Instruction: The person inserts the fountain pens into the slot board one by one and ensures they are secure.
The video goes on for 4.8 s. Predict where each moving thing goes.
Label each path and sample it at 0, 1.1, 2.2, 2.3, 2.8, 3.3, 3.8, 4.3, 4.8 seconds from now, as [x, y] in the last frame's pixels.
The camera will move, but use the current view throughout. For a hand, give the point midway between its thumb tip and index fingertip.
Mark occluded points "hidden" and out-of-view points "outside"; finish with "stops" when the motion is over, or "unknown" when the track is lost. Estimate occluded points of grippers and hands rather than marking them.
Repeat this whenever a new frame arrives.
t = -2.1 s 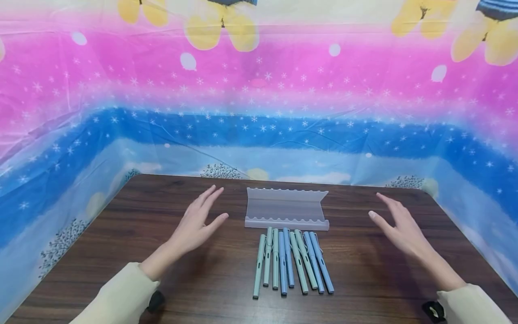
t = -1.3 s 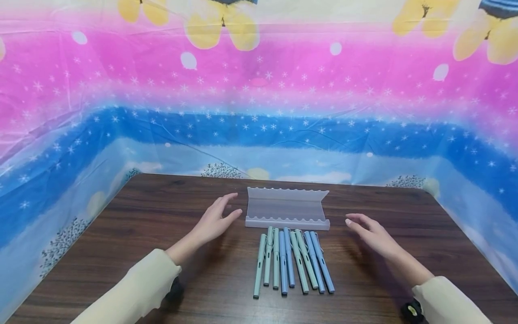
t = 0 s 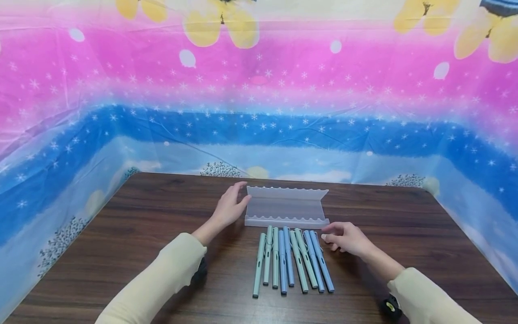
blue fountain pen: [322, 261] [324, 262] [330, 263] [330, 261] [329, 246] [333, 225] [333, 207] [330, 197] [327, 192]
right hand: [315, 230] [307, 232] [309, 232] [310, 230] [315, 216] [321, 198] [322, 183] [321, 172] [318, 170]

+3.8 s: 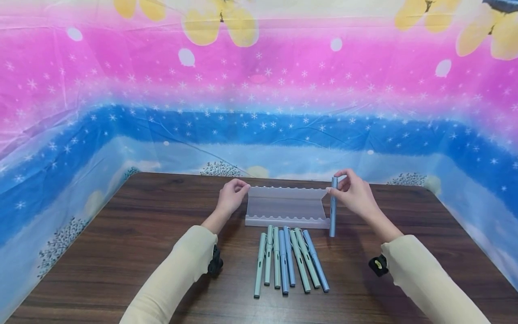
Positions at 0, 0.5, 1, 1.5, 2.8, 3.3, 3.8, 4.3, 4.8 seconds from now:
blue fountain pen: [333, 207] [331, 196] [328, 192] [326, 194] stops
right hand: [323, 182] [322, 172] [319, 170] [317, 173] [314, 177] [313, 177] [322, 176] [320, 192] [316, 206]

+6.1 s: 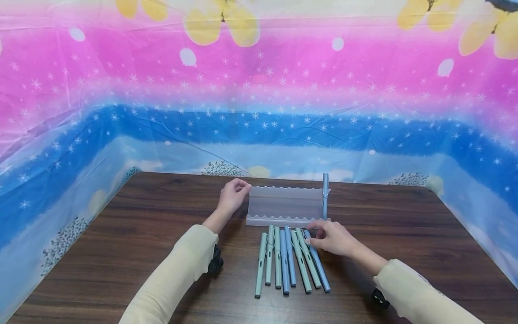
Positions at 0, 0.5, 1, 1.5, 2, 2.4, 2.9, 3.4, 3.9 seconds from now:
blue fountain pen: [317, 261] [323, 261] [326, 263] [325, 256] [323, 242] [323, 234] [322, 223] [323, 210] [322, 201]
right hand: [299, 231] [302, 231] [305, 233] [304, 225] [309, 210] [311, 203] [312, 194] [313, 183] [314, 176]

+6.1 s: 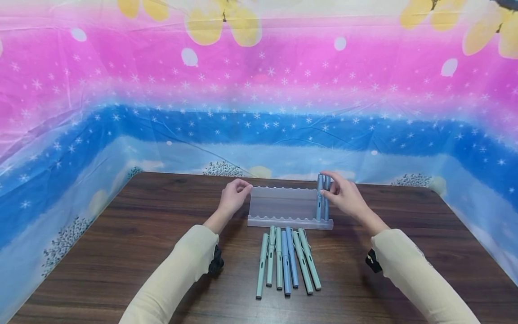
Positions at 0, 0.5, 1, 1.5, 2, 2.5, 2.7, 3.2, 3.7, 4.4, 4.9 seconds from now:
pale green fountain pen: [309, 259] [309, 259] [309, 259] [309, 259] [309, 259] [309, 259] [309, 259] [309, 259] [309, 259] [316, 261] [321, 264]
right hand: [313, 181] [312, 180] [312, 179] [313, 178] [312, 190] [310, 207] [310, 211] [304, 229] [298, 231] [298, 232] [301, 234]

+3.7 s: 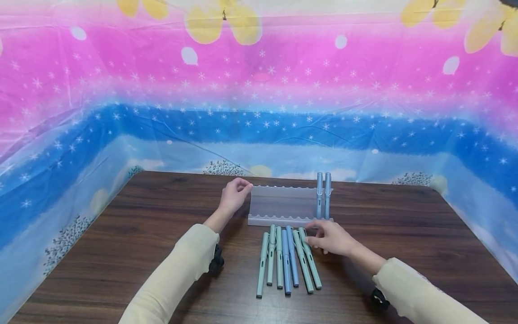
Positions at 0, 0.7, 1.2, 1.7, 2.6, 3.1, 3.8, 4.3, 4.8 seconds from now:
pale green fountain pen: [310, 258] [317, 260] [321, 263] [322, 266] [324, 256] [323, 238] [323, 214] [319, 201] [317, 192]
right hand: [298, 230] [299, 231] [301, 233] [300, 238] [302, 225] [308, 207] [311, 186] [309, 175] [309, 168]

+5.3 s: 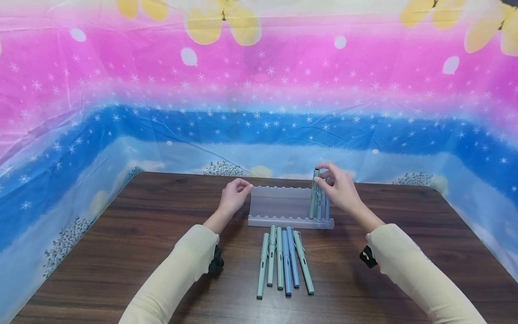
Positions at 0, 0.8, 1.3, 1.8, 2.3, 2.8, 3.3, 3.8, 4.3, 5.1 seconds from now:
right hand: [307, 173] [304, 178] [304, 181] [304, 179] [304, 179] [306, 181] [305, 194] [306, 207] [302, 219] [295, 231]

